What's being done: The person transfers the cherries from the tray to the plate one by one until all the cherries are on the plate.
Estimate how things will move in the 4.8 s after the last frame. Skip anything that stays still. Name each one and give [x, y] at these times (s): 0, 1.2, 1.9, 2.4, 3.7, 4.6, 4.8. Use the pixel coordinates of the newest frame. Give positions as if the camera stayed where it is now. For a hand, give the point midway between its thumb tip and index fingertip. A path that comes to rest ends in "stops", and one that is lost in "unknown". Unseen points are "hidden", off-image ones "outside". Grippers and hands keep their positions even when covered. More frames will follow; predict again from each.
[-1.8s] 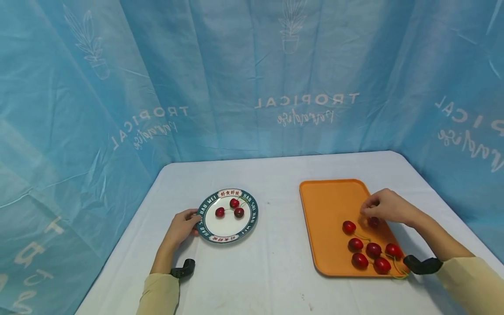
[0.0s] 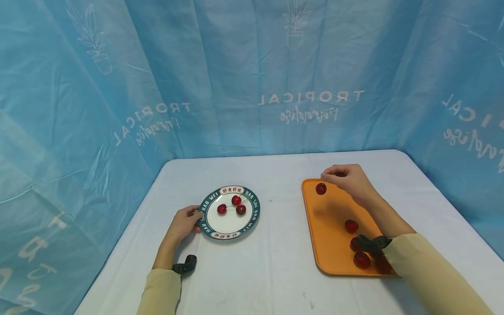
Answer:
dark red cherry: [320, 189] [288, 187] [267, 193] [248, 198] [231, 212] [228, 215] [227, 214]
right hand: [324, 176] [289, 175] [267, 180] [246, 186] [224, 204] stops

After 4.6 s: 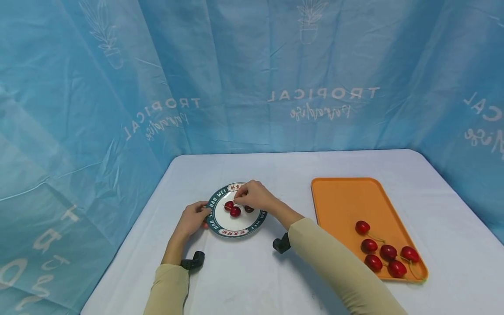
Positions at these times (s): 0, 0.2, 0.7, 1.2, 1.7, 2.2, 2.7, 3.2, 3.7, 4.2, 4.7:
right hand: [235, 201] [236, 201] [242, 195] [255, 189] [273, 189] [288, 188] [297, 193] [313, 198] [332, 203] [347, 205] [362, 217]

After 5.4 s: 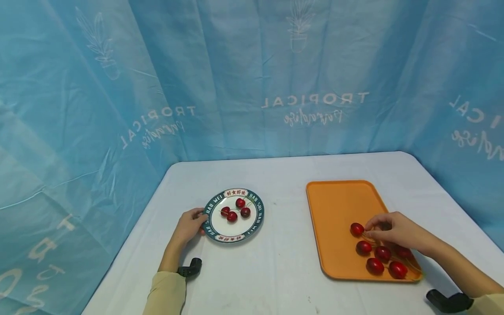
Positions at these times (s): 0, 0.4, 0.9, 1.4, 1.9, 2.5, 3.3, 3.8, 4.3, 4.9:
pair of red cherries: [360, 239] [360, 239] [360, 239] [360, 240] [360, 239] [358, 227] [353, 212] [331, 208] [316, 204] [305, 199]
right hand: [367, 233] [369, 238] [369, 240] [369, 241] [370, 237] [368, 226] [362, 210] [340, 206] [324, 202] [313, 196]

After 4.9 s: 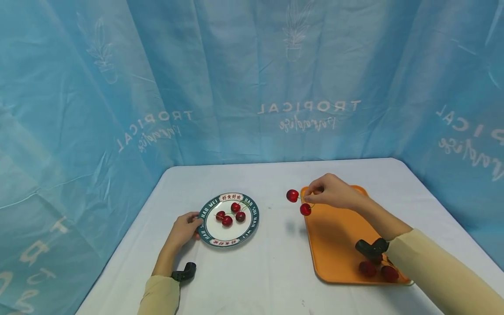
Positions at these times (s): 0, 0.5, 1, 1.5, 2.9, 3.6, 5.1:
pair of red cherries: [299, 203] [283, 205] [267, 207] [256, 207] [229, 222] [225, 228] [224, 230]
right hand: [307, 200] [291, 202] [272, 203] [261, 204] [234, 218] [232, 224] [235, 221]

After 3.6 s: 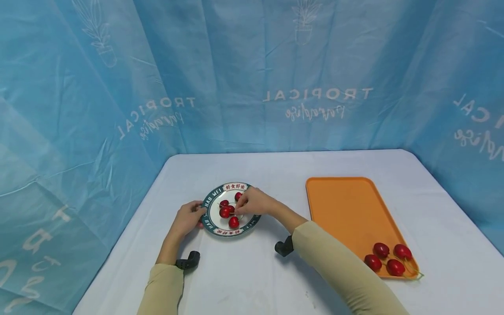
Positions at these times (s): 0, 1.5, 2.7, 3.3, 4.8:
right hand: [236, 214] [239, 211] [270, 204] [287, 208] [329, 214]

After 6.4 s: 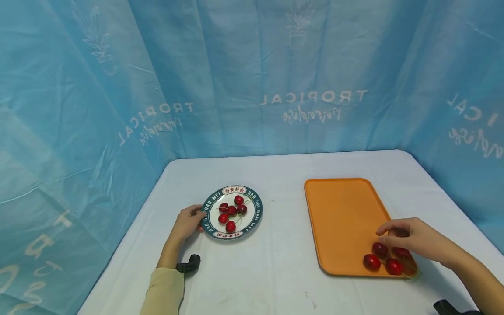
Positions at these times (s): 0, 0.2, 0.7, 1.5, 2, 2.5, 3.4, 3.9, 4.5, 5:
dark red cherry: [380, 250] [380, 250] [380, 250] [377, 250] [378, 250] [375, 239] [364, 229] [355, 226] [343, 219] [334, 216]
right hand: [379, 237] [385, 243] [389, 252] [387, 256] [388, 255] [385, 245] [376, 234] [366, 229] [356, 223] [346, 219]

